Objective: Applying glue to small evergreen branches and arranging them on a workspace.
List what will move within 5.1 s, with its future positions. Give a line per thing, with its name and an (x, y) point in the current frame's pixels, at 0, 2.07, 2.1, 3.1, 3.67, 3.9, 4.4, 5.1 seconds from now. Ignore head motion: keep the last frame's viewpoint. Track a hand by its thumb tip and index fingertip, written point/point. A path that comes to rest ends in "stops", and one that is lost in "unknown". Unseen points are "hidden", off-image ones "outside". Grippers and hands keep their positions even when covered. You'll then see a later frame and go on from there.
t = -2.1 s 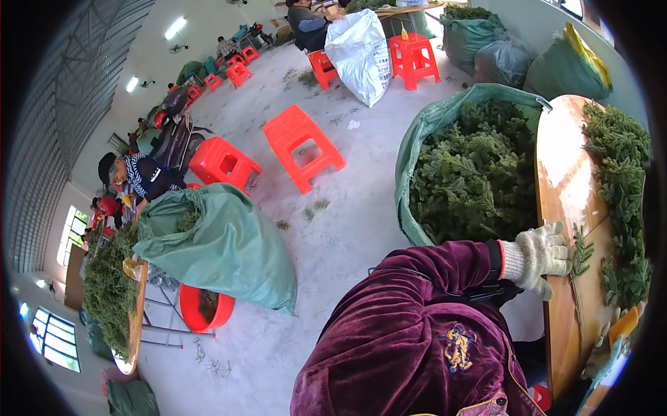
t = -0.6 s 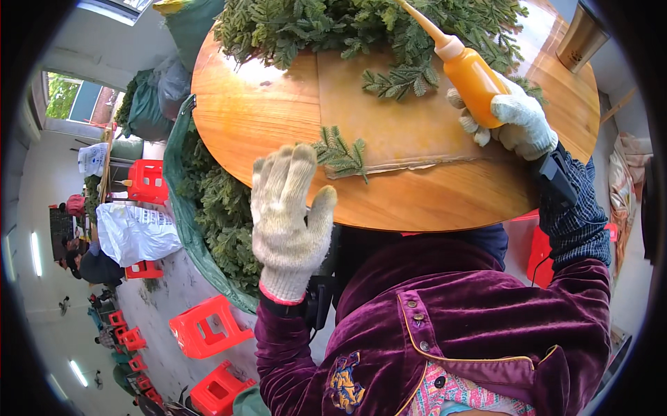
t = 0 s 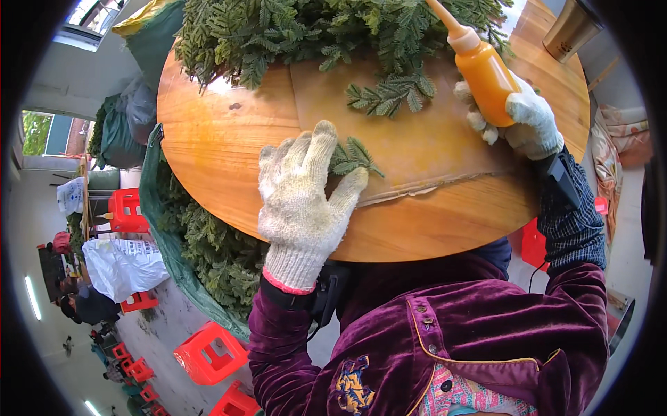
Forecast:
orange glue squeeze bottle: (486, 81) (470, 185) (471, 185) (462, 172) (461, 175) (461, 173) (474, 185) (492, 196)
left hand: (352, 178)/(328, 131) (365, 196)/(298, 146) (365, 197)/(299, 148) (372, 173)/(303, 127) (372, 178)/(289, 132) (374, 178)/(294, 130) (377, 182)/(318, 131) (375, 179)/(318, 135)
right hand: (512, 100)/(462, 64) (478, 221)/(469, 154) (478, 221)/(468, 154) (471, 210)/(460, 141) (476, 205)/(458, 142) (482, 205)/(458, 141) (492, 216)/(473, 154) (503, 227)/(495, 164)

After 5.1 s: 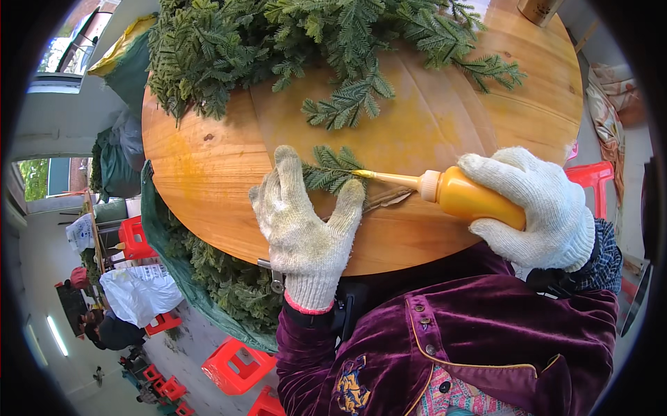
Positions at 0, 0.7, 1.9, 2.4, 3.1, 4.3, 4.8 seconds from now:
orange glue squeeze bottle: (472, 197) (492, 210) (503, 124) (531, 111) (520, 132) (440, 169) (444, 166)
small evergreen sprig: (347, 102) (347, 102) (347, 102) (347, 102) (355, 140) (335, 183) (335, 182)
left hand: (350, 190)/(285, 156) (349, 189)/(287, 156) (210, 281)/(208, 277) (203, 225)/(186, 211) (333, 164)/(329, 121) (331, 206)/(274, 149) (325, 207)/(276, 170)
right hand: (489, 227)/(470, 162) (502, 241)/(493, 176) (521, 140)/(492, 88) (559, 136)/(505, 93) (550, 164)/(494, 99) (458, 205)/(427, 134) (459, 204)/(432, 130)

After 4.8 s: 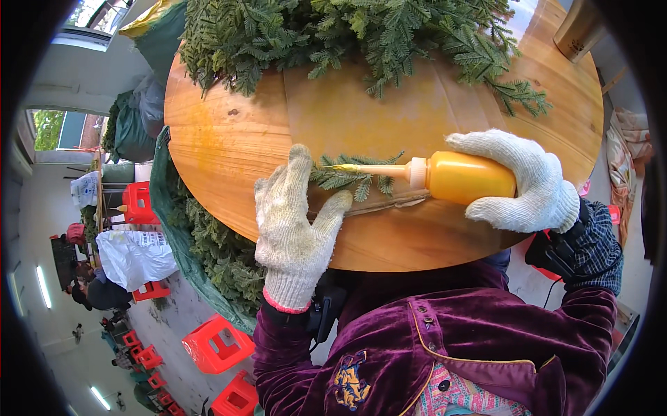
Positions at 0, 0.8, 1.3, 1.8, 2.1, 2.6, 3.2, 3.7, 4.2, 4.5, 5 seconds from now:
orange glue squeeze bottle: (463, 178) (457, 187) (464, 186) (485, 175) (494, 171) (503, 166) (510, 155) (521, 146) (547, 134) (534, 147) (525, 159)
small evergreen sprig: (354, 176) (360, 176) (365, 176) (365, 175) (365, 176) (369, 174) (388, 176) (390, 176) (399, 179) (391, 184) (389, 183)
left hand: (339, 199)/(298, 155) (352, 201)/(309, 159) (351, 200)/(314, 161) (351, 200)/(314, 162) (347, 200)/(314, 161) (357, 203)/(327, 155) (381, 200)/(382, 142) (375, 199)/(388, 143) (385, 191)/(392, 150) (378, 189)/(391, 148) (369, 196)/(387, 149)
right hand: (470, 217)/(456, 142) (471, 218)/(449, 154) (493, 213)/(457, 152) (512, 201)/(475, 142) (516, 196)/(478, 140) (522, 187)/(488, 134) (531, 173)/(498, 130) (546, 164)/(509, 121) (567, 163)/(536, 108) (555, 174)/(521, 116) (546, 184)/(514, 131)

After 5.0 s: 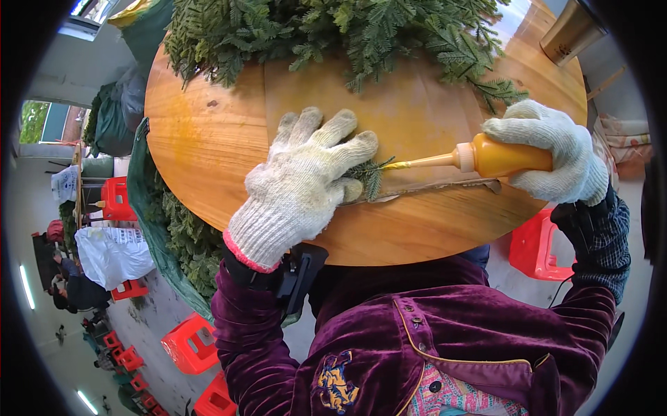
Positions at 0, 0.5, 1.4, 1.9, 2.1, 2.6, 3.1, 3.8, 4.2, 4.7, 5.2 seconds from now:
orange glue squeeze bottle: (504, 156) (538, 132) (486, 111) (487, 122) (489, 117) (477, 100) (479, 100) (467, 144) (458, 129) (469, 181) (430, 161)
small evergreen sprig: (366, 177) (346, 180) hidden hidden hidden hidden hidden hidden hidden hidden hidden
small evergreen sprig: hidden hidden hidden hidden (151, 22) (215, 160) (212, 169) (318, 148) (321, 150) (327, 159) (326, 157)
left hand: (345, 190)/(365, 143) (332, 190)/(323, 151) (197, 70)/(164, 61) outside (141, 24)/(135, 21) (176, 167)/(168, 159) (197, 194)/(188, 164) (284, 163)/(278, 116) (289, 171)/(282, 122) (298, 177)/(285, 122) (303, 172)/(285, 118)
right hand: (525, 181)/(494, 127) (549, 161)/(532, 97) (515, 133)/(456, 93) (521, 136)/(456, 104) (519, 132)/(458, 99) (508, 106)/(457, 86) (504, 110)/(457, 82) (477, 183)/(455, 107) (467, 172)/(448, 99) (475, 227)/(463, 141) (440, 198)/(424, 127)

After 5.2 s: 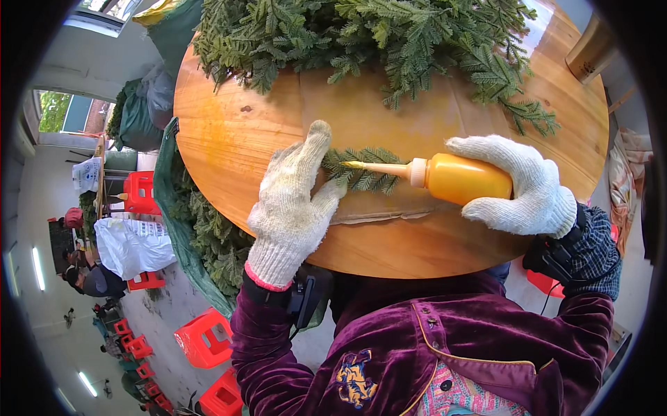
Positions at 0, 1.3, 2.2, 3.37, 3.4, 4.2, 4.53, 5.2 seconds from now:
orange glue squeeze bottle: (462, 180) (465, 176) (470, 180) (474, 185) (473, 185) (499, 163) (512, 160) (527, 157)
small evergreen sprig: (361, 170) (364, 169) (371, 174) (374, 173) (374, 173) (378, 176) (380, 174) (374, 172)
left hand: (337, 183)/(322, 129) (331, 186)/(321, 137) (354, 189)/(328, 135) (354, 187)/(338, 141) (355, 187)/(339, 141) (352, 187)/(347, 134) (358, 186)/(352, 135) (349, 188)/(350, 134)
right hand: (469, 216)/(457, 146) (475, 204)/(459, 142) (486, 211)/(463, 146) (489, 215)/(469, 149) (489, 215)/(469, 149) (519, 188)/(487, 133) (529, 187)/(500, 131) (542, 180)/(517, 128)

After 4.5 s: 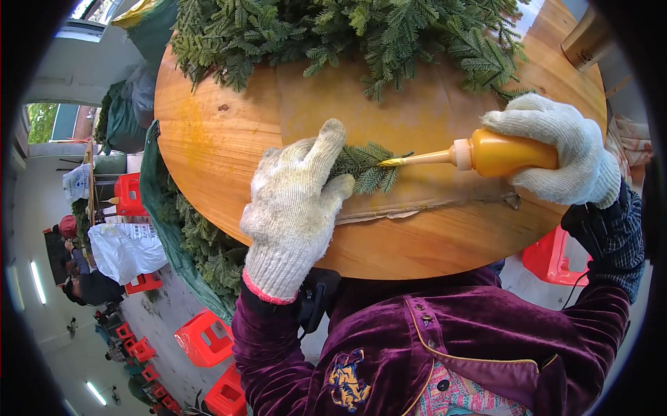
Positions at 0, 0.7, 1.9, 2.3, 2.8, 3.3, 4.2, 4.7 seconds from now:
orange glue squeeze bottle: (507, 153) (523, 149) (506, 123) (460, 115) (483, 110) (498, 103) (496, 82) (499, 76)
small evergreen sprig: (366, 167) (360, 166) (238, 179) hidden hidden hidden hidden hidden
left hand: (341, 183)/(332, 130) (332, 185)/(331, 129) (209, 247)/(195, 243) (273, 189)/(243, 170) (237, 246)/(199, 235) (264, 190)/(232, 178) (206, 258)/(194, 247) (216, 313)/(217, 317)
right hand: (525, 182)/(493, 121) (538, 173)/(512, 118) (526, 137)/(483, 82) (477, 126)/(438, 78) (501, 120)/(456, 77) (513, 114)/(471, 73) (514, 83)/(467, 56) (527, 86)/(475, 61)

